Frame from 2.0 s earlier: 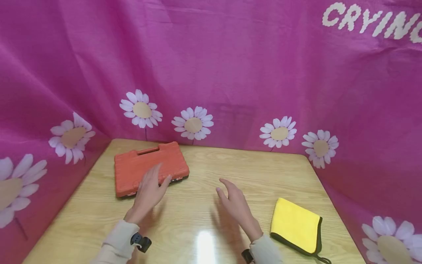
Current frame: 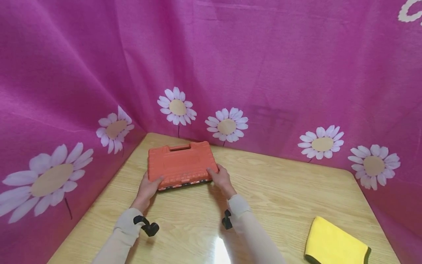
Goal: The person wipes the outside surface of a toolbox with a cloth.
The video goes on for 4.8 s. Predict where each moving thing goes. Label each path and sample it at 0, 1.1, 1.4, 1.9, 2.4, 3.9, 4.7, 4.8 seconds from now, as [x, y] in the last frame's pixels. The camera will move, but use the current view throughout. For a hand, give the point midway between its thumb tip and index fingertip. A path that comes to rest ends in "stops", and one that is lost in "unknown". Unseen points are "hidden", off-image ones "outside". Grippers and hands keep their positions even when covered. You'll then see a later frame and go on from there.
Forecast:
red plastic toolbox: [183, 166] [197, 166] [206, 167] [222, 172] [235, 179] [250, 198] stops
left hand: [161, 170] [172, 170] [180, 170] [194, 174] [205, 179] [220, 192] [219, 191] [220, 188]
right hand: [214, 164] [230, 168] [239, 171] [256, 179] [269, 189] [286, 213] stops

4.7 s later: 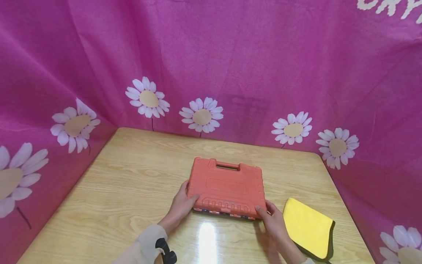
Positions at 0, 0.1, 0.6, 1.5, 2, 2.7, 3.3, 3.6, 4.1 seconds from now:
yellow cloth with dark trim: [309, 228] [309, 228] [309, 228] [309, 228] [308, 226] [294, 204] [263, 180] [255, 175] [220, 170]
left hand: [196, 183] [197, 181] [199, 176] stops
right hand: [260, 199] [260, 199] [264, 199] [280, 219] [284, 220] [287, 192] [258, 173] [244, 168] [210, 167]

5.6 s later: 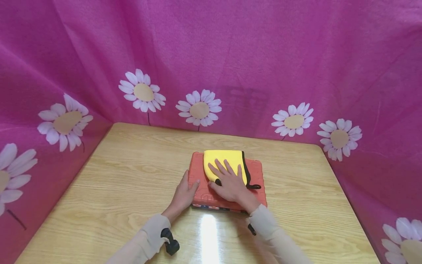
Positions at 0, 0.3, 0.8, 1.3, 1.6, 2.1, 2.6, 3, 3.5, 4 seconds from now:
yellow cloth with dark trim: [226, 169] [238, 170] [257, 173] [259, 172] [259, 170] [246, 170] [219, 171] [208, 172] [211, 172] [227, 174]

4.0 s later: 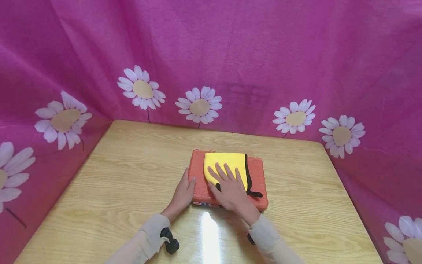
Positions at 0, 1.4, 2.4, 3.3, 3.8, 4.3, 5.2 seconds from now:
yellow cloth with dark trim: [227, 172] [249, 174] [205, 181] [236, 185] [253, 186] [262, 189] [261, 183]
right hand: [211, 174] [235, 168] [190, 183] unknown

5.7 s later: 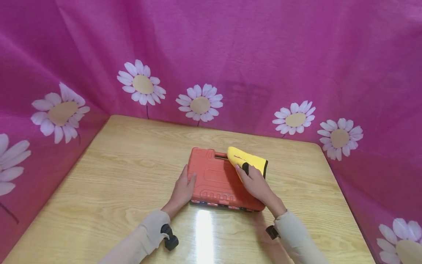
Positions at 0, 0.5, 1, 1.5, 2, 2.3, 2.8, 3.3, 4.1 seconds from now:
yellow cloth with dark trim: [249, 163] [227, 152] [214, 150] [224, 153] [228, 153] [228, 152] [239, 153] [247, 153] [265, 163]
right hand: [241, 170] [217, 155] [201, 146] [212, 148] [218, 153] [218, 153] [230, 155] [241, 154] [260, 158]

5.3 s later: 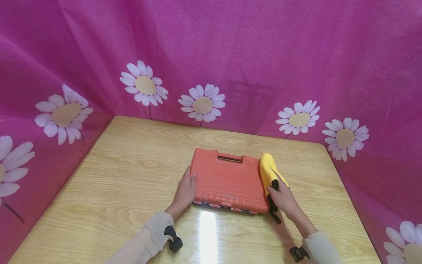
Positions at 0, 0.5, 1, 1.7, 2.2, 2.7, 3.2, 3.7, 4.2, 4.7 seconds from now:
yellow cloth with dark trim: [273, 180] [275, 187] [275, 189] [230, 194] [217, 200] [214, 204] [222, 208] [237, 208] [255, 209] [268, 212]
right hand: [269, 175] [271, 186] [267, 187] [226, 202] [209, 211] [207, 220] [219, 220] [234, 220] [253, 222] [265, 224]

